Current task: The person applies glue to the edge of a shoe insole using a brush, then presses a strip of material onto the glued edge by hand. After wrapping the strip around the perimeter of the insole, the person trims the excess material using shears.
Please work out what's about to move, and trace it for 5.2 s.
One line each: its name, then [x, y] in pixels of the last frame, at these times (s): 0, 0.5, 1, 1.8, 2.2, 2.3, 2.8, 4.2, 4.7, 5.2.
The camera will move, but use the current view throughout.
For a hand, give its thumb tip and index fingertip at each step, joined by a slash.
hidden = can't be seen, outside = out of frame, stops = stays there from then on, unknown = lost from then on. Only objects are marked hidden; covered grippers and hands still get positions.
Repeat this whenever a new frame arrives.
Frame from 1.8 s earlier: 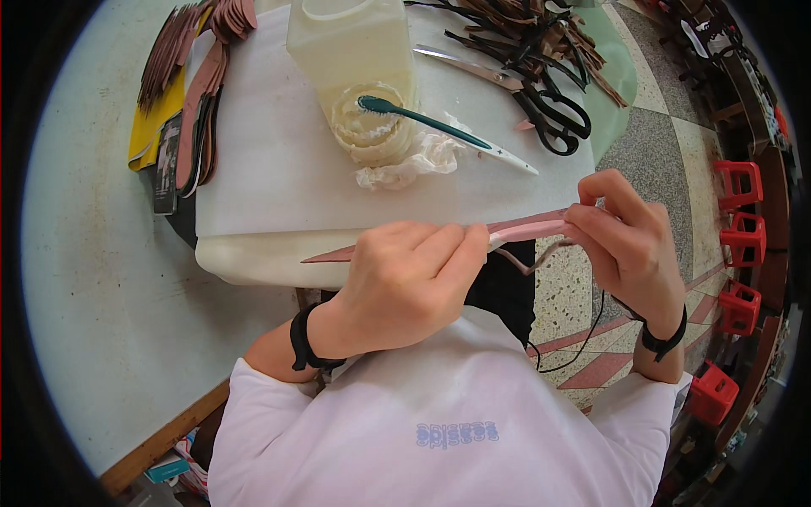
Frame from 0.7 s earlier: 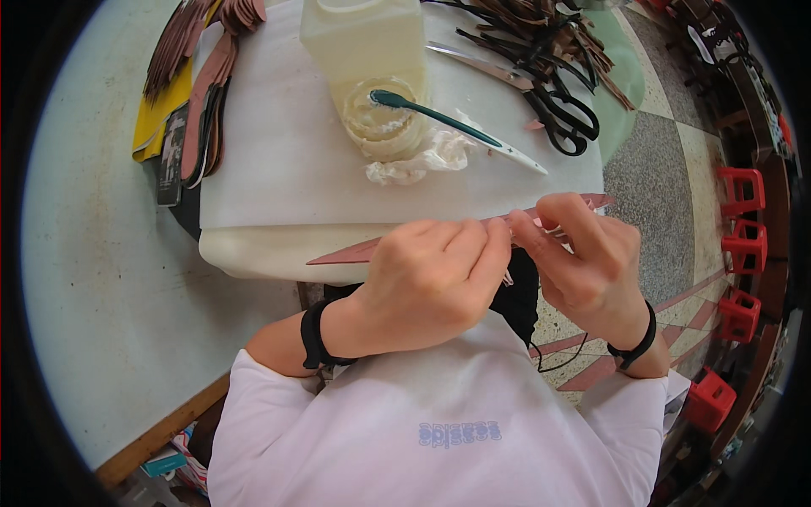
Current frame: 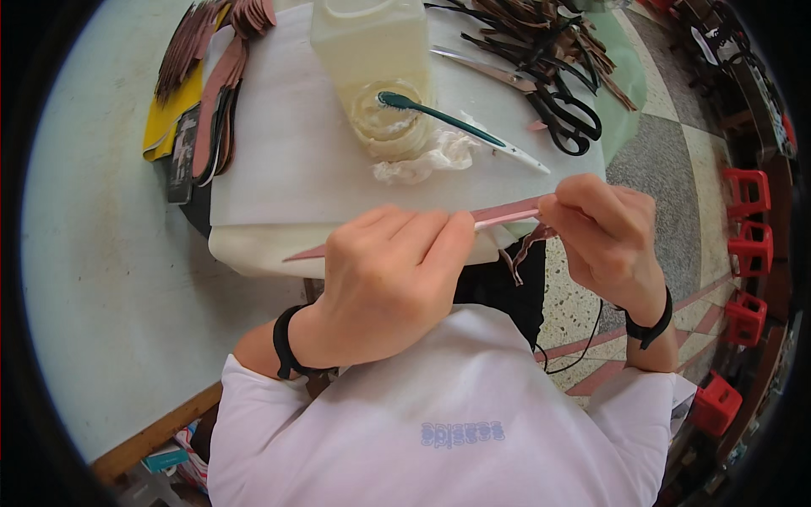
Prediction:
reddish-brown shoe insole: [484, 213] [359, 228] [491, 185] [317, 233] [431, 201] [438, 202] [454, 211] [462, 239] [452, 210] [429, 194]
pink binding strip: [513, 217] [508, 213] [509, 194] [493, 200] [515, 206] [517, 206] [523, 207] [546, 191] [512, 113] [466, 70]
left hand: [445, 248]/[460, 222] [471, 223]/[484, 202] [449, 229]/[461, 192] [406, 234]/[438, 199] [401, 239]/[439, 207] [400, 237]/[436, 209] [404, 236]/[434, 214] [398, 251]/[418, 230] [402, 238]/[400, 216] [393, 214]/[391, 191]
right hand: [560, 220]/[556, 212] [538, 221]/[537, 216] [493, 229]/[517, 216] [545, 220]/[556, 214] [555, 198]/[559, 208] [553, 195]/[556, 207] [554, 194]/[558, 207] [580, 183]/[572, 213] [561, 161]/[540, 197] [552, 150]/[526, 160]

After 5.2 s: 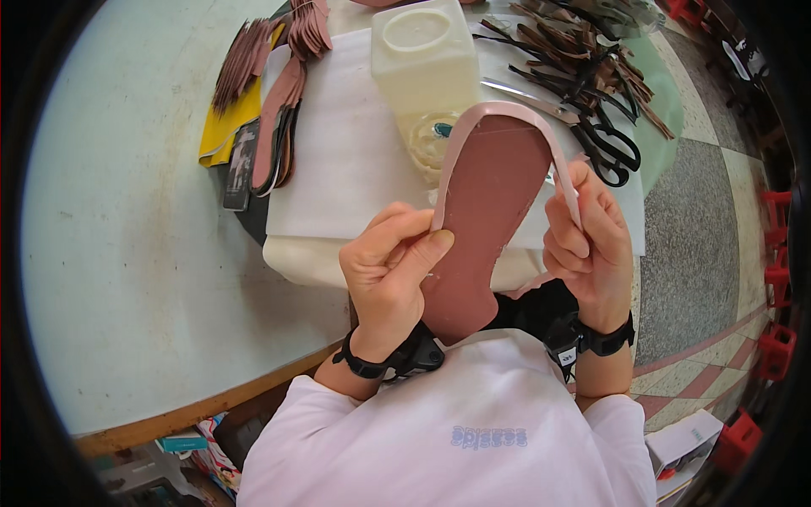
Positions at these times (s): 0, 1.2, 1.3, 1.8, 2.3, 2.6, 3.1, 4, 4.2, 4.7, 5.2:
pink binding strip: [513, 109] [497, 118] [498, 118] [502, 113] [500, 105] [497, 106] [492, 103] [491, 101] [493, 100] [504, 102] [518, 94]
left hand: [446, 238]/[445, 217] [443, 237]/[438, 220] [447, 236]/[442, 219] [454, 233]/[450, 214] [453, 232]/[449, 212] [456, 223]/[451, 204] [453, 218]/[451, 199] [452, 207]/[449, 191] [452, 208]/[449, 191] [460, 215]/[460, 196] unknown
right hand: [589, 184]/[566, 193] [535, 201]/[535, 209] [532, 208]/[533, 210] [527, 201]/[520, 203] [515, 211]/[516, 200] [508, 216]/[512, 206] [507, 227]/[501, 230] [510, 252]/[500, 242] [512, 254]/[505, 247] [510, 248]/[514, 250] [511, 247]/[513, 256]

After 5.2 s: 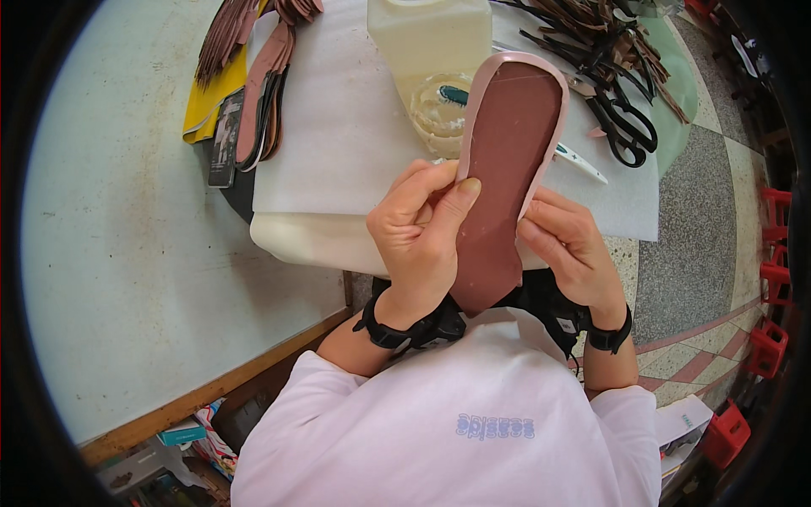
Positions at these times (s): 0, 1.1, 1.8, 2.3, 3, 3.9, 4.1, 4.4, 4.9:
reddish-brown shoe insole: [501, 188] [509, 189] [496, 171] [500, 179] [509, 194] [467, 228] [453, 235] [467, 234] [435, 244]
pink binding strip: [536, 60] [563, 61] [532, 34] [522, 46] [516, 77] [453, 135] [437, 145] [452, 154] [432, 181]
right hand: [523, 227]/[525, 237] [522, 234]/[526, 242] [505, 225]/[520, 235] [517, 223]/[524, 240] [535, 237]/[548, 250] [520, 261]/[532, 269] [509, 266]/[523, 272] [509, 268]/[518, 272] [499, 269]/[509, 274]

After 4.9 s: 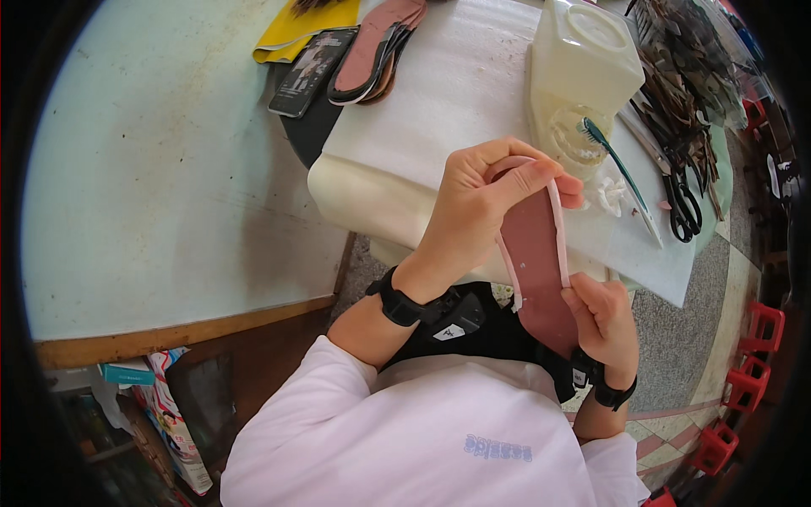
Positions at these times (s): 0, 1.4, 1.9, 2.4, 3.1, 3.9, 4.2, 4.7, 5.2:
reddish-brown shoe insole: [535, 253] [561, 272] [570, 267] [561, 260] [560, 243] [537, 284] [566, 314] [593, 301] [608, 287]
pink binding strip: [554, 194] [536, 292] [589, 201] [583, 177] [586, 145] [472, 249] [419, 340] [483, 379] [512, 371]
left hand: [545, 160]/[560, 164] [587, 183]/[610, 194] [580, 196]/[588, 199] [558, 178]/[552, 208] [545, 204]/[544, 236] [375, 203]/[460, 126] [463, 208]/[485, 171] [562, 352]/[590, 294] [583, 344]/[602, 296]
right hand: [566, 296]/[575, 303] [593, 208]/[580, 209] [595, 205]/[584, 207] [595, 227]/[585, 226] [576, 246]/[568, 247] [570, 309]/[580, 299] [625, 316]/[638, 301] [619, 308]/[624, 292] [644, 301]/[671, 280]

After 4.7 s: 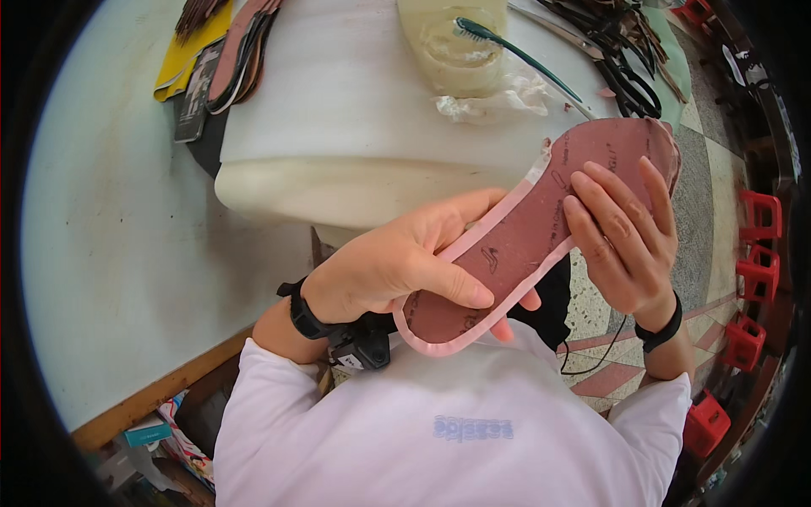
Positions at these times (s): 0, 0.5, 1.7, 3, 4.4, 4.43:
reddish-brown shoe insole: [539, 223] [556, 202] [568, 262] [539, 266] [597, 299] [605, 294]
pink binding strip: [424, 347] [457, 331] [488, 280] [552, 218] [624, 211] [630, 203]
left hand: [501, 299]/[536, 215] [539, 279]/[554, 215] [457, 247]/[475, 146] [518, 234]/[517, 237] [571, 266]/[575, 265] [582, 262]/[587, 261]
right hand: [580, 225]/[579, 204] [612, 209]/[638, 175] [632, 264]/[646, 260] [587, 212]/[588, 205] [668, 80]/[635, 77] [675, 74]/[640, 72]

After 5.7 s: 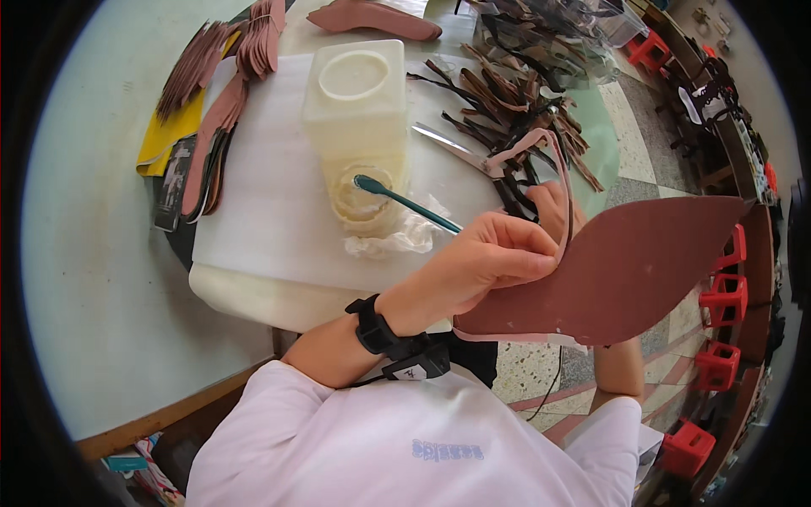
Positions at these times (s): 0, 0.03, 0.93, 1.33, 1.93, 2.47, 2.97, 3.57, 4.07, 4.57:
reddish-brown shoe insole: [583, 285] [584, 285] [573, 278] [562, 348] [542, 379] [531, 381] [535, 374] [539, 361] [535, 368] [533, 375]
pink binding strip: [566, 222] [565, 222] [552, 210] [583, 249] [598, 303] [538, 342] [585, 289] [590, 281] [582, 290] [564, 275]
black-handled shears: [502, 175] [502, 174] [543, 233] [559, 259] [565, 324] [543, 334] [544, 318] [544, 299] [529, 300] [527, 311]
left hand: [550, 264]/[560, 261] [549, 262]/[559, 259] [522, 255]/[540, 247] [531, 304]/[538, 302] [529, 342]/[525, 327] [522, 347]/[528, 314] [523, 342]/[544, 292] [515, 324]/[559, 293] [511, 333]/[547, 301] [522, 347]/[540, 310]
right hand: [537, 220]/[536, 191] [536, 221]/[534, 192] [635, 322]/[623, 305] [597, 384]/[583, 348] [630, 415]/[590, 394] [611, 395]/[567, 381] unknown

